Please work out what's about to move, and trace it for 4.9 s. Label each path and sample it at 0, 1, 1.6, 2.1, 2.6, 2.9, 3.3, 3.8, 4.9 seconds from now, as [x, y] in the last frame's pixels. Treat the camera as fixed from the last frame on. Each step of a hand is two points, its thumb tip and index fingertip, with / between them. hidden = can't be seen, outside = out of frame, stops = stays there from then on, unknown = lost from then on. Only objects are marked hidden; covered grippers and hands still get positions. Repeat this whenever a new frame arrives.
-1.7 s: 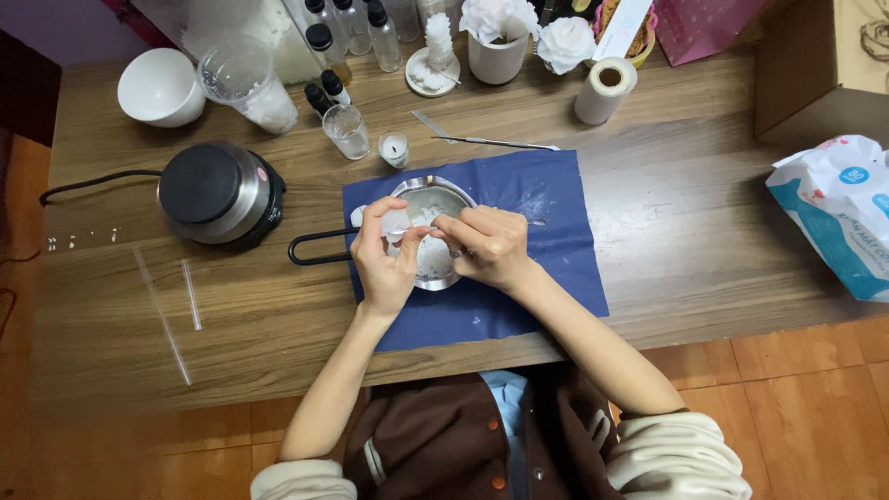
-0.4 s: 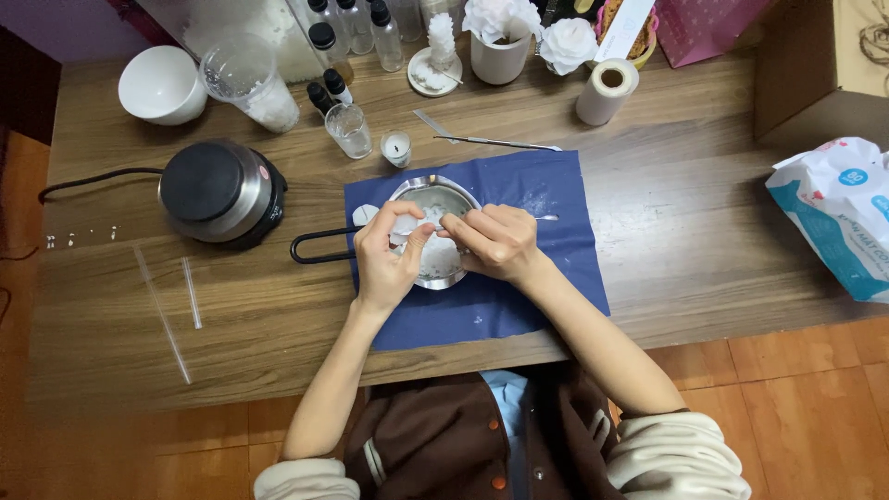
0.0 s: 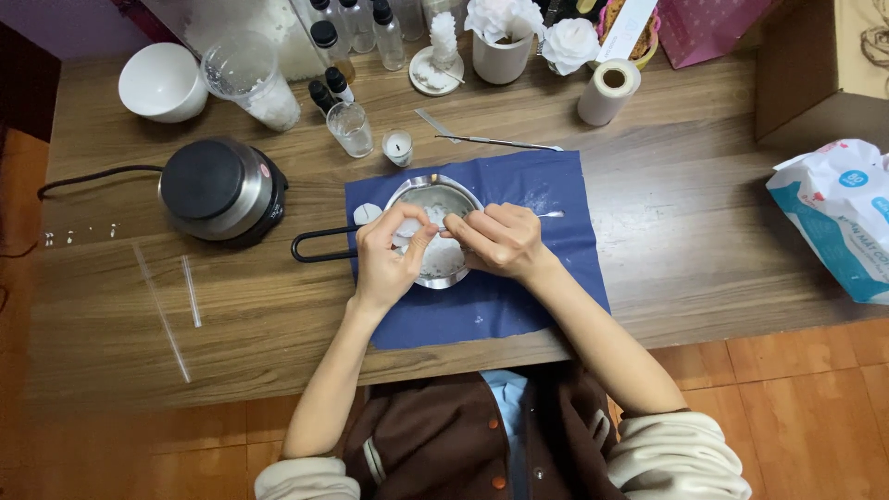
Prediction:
small white wax disc: [406, 231] [403, 229] [400, 222] [402, 226] [402, 232] [405, 234] [394, 224] [411, 213] [409, 225]
left hand: [436, 218]/[429, 227] [434, 217]/[422, 216] [428, 212]/[409, 205] [434, 214]/[418, 217] [434, 217]/[422, 231] [439, 219]/[424, 226] [430, 217]/[408, 210] [442, 238]/[421, 191] [436, 222]/[424, 218]
right hand: [460, 229]/[449, 222] [458, 231]/[447, 222] [448, 224]/[444, 222] [449, 225]/[445, 221] [457, 228]/[448, 222] [459, 227]/[452, 221] [465, 222]/[469, 218] [460, 222]/[461, 220] [456, 227]/[456, 226]

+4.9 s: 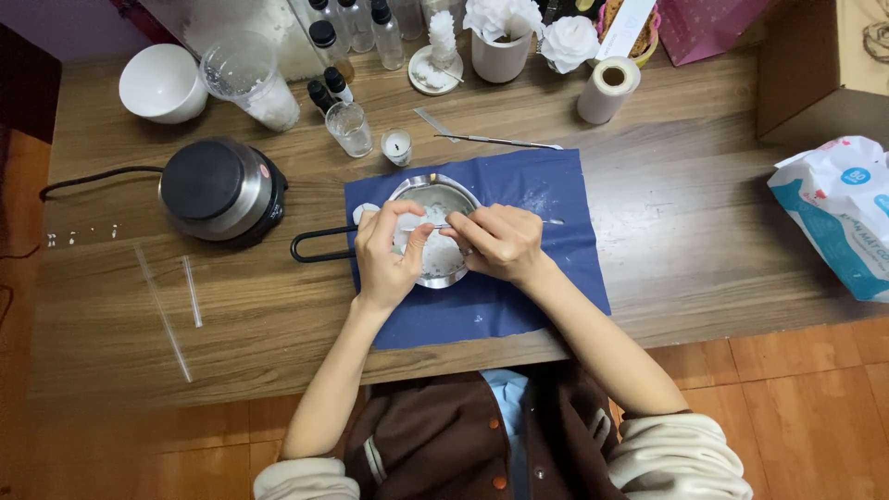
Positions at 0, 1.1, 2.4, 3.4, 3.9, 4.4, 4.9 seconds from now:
small white wax disc: [407, 224] [383, 228] [404, 222] [408, 216] [407, 214] [407, 221] [418, 205]
thin metal spatula: [486, 224] [505, 214] [498, 210] [480, 220] [489, 220] [491, 225] [489, 216]
left hand: [433, 221]/[421, 217] [407, 207]/[405, 218] [429, 217]/[428, 189] [437, 224]/[420, 198] [432, 220]/[417, 204] [437, 219]/[419, 211] [447, 214]/[429, 190]
right hand: [453, 226]/[453, 225] [465, 219]/[474, 215] [463, 212]/[470, 208] [451, 228]/[458, 224] [450, 226]/[455, 223] [450, 225]/[456, 221] [457, 215]/[459, 215]

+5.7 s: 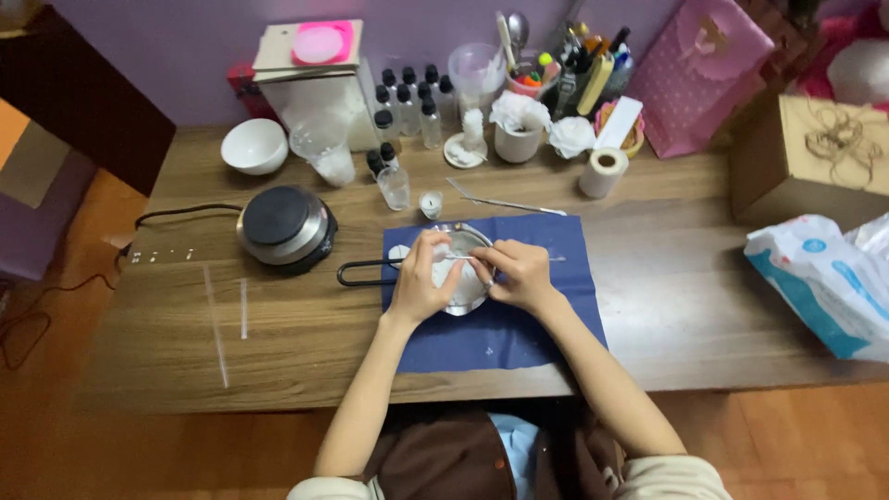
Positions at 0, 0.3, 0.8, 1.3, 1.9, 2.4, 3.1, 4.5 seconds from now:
thin metal spatula: [506, 258] [500, 257] [494, 272] [500, 273] [502, 273] [505, 270] [511, 270] [513, 269]
left hand: [462, 263]/[449, 244] [457, 257]/[457, 232] [473, 275]/[456, 250] [467, 270]/[455, 254] [467, 270]/[455, 257] [471, 272]/[455, 245] [472, 269]/[458, 265] [471, 269]/[452, 259]

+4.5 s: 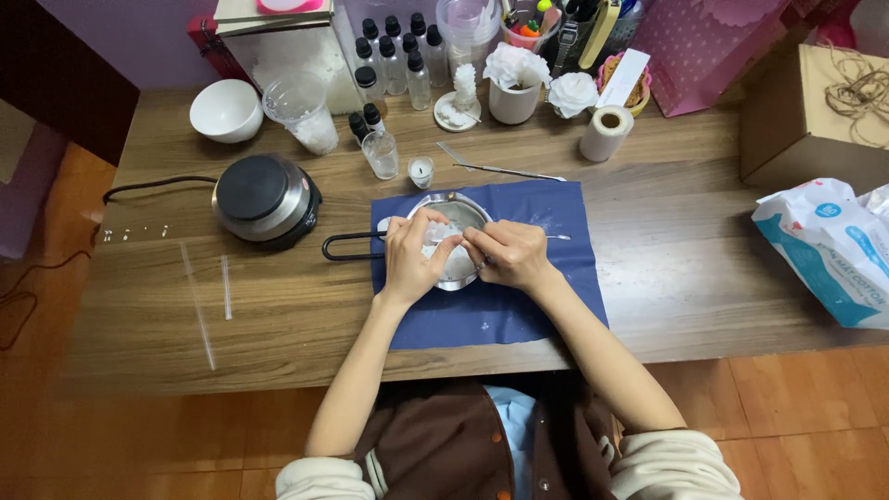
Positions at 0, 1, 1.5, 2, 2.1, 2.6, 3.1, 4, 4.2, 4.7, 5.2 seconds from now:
small white wax disc: [435, 233] [434, 238] [431, 241] [430, 244] [429, 244] [426, 247] [425, 249] [435, 234] stops
left hand: [463, 238]/[443, 228] [468, 239]/[444, 233] [465, 239]/[441, 241] [463, 241]/[439, 245] [462, 242]/[439, 246] [461, 241]/[435, 251] [459, 242]/[434, 256] [458, 237]/[431, 220] [460, 234]/[446, 211] [458, 231]/[449, 208] [457, 233]/[445, 221]
right hand: [470, 236]/[465, 240] [472, 239]/[468, 239] [471, 241]/[468, 240] [472, 243]/[465, 241] [472, 243]/[465, 241] [473, 245]/[464, 239] [473, 246]/[464, 238] [479, 230]/[473, 224] [480, 224]/[473, 218] [469, 233]/[465, 234] [469, 234]/[463, 233]

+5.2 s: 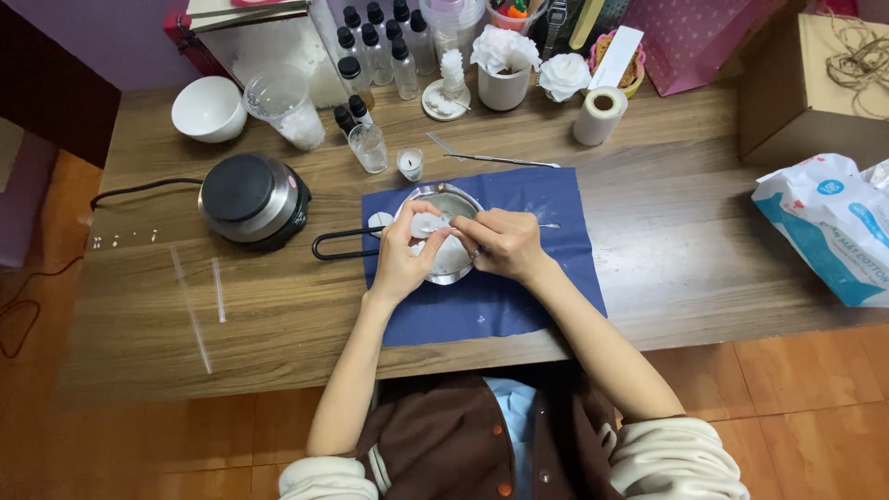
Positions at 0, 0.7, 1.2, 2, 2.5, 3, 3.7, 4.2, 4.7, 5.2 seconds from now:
small white wax disc: [426, 225] [422, 235] [424, 237] [410, 216] [427, 223] [430, 231] [428, 225] [427, 235] [428, 225] [424, 236]
left hand: [448, 227]/[436, 215] [453, 236]/[442, 238] [452, 233]/[439, 239] [435, 221]/[421, 204] [448, 231]/[435, 212] [453, 234]/[442, 224] [452, 230]/[433, 212] [455, 232]/[440, 231] [451, 230]/[432, 216] [451, 229]/[439, 231]

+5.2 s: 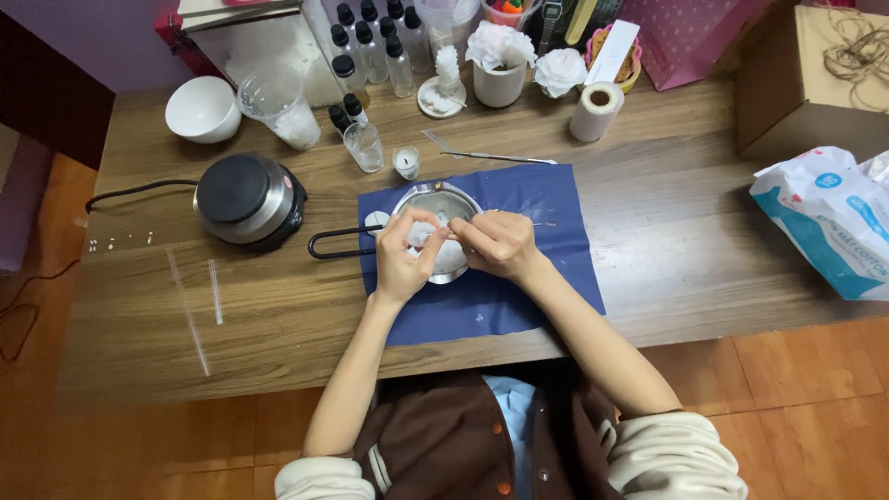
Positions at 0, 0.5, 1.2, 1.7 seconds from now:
thin metal spatula: [490, 228] [489, 229] [471, 220] [506, 217]
left hand: [448, 226]/[436, 228] [445, 227]/[429, 210] [443, 212]/[432, 218] [438, 216]/[424, 215]
right hand: [460, 229]/[452, 228] [460, 230]/[449, 227] [452, 222]/[449, 224] [463, 217]/[471, 218]

